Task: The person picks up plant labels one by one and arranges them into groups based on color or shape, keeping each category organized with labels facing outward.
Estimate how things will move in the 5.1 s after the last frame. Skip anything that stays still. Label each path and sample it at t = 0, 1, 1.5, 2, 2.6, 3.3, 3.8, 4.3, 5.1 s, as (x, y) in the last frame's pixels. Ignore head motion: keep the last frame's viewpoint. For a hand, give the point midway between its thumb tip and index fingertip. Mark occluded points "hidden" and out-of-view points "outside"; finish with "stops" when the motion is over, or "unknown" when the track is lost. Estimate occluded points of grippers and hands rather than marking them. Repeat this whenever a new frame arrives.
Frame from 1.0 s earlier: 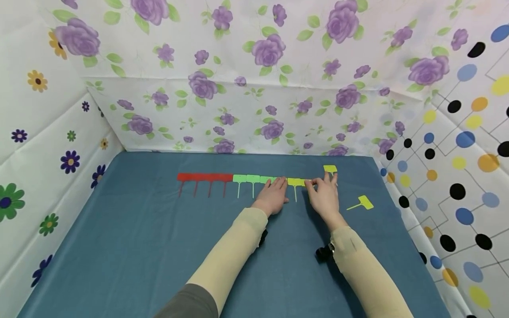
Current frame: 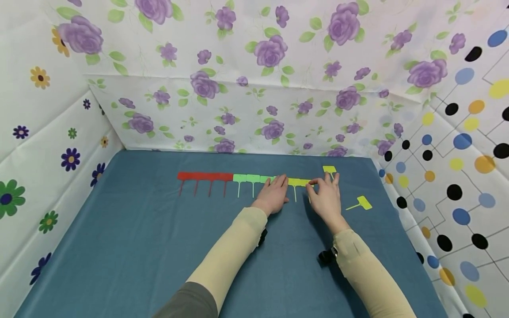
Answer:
left hand: (285, 188) (288, 187) (298, 188) unknown
right hand: (304, 184) (310, 183) (320, 184) (322, 185) (337, 181) (330, 169) (326, 169) (328, 170) (328, 173)

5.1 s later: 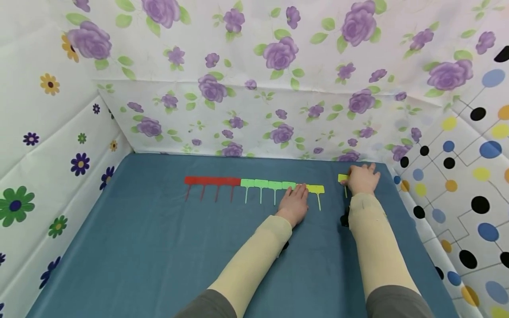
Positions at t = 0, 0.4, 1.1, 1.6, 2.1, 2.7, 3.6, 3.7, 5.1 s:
yellow plant label: (344, 180) (345, 181) (334, 190) stops

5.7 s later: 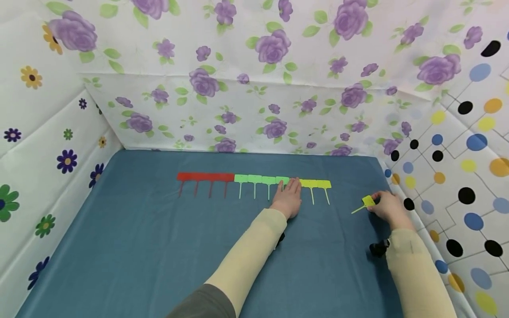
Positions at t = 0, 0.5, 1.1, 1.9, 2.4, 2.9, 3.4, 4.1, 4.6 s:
yellow plant label: (367, 203) (368, 203) (372, 195) (353, 192) (340, 187) stops
right hand: (364, 203) (366, 204) (370, 193) (349, 186) (336, 180) stops

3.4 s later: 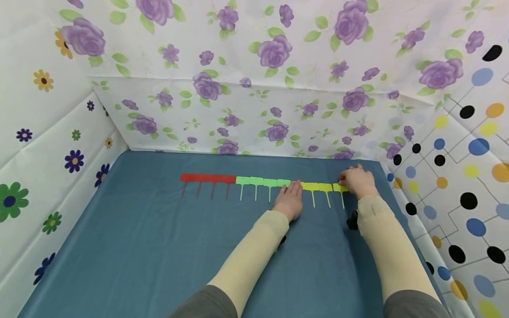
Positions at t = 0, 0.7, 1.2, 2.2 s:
right hand: (335, 182) (334, 183) (335, 182) (346, 177)

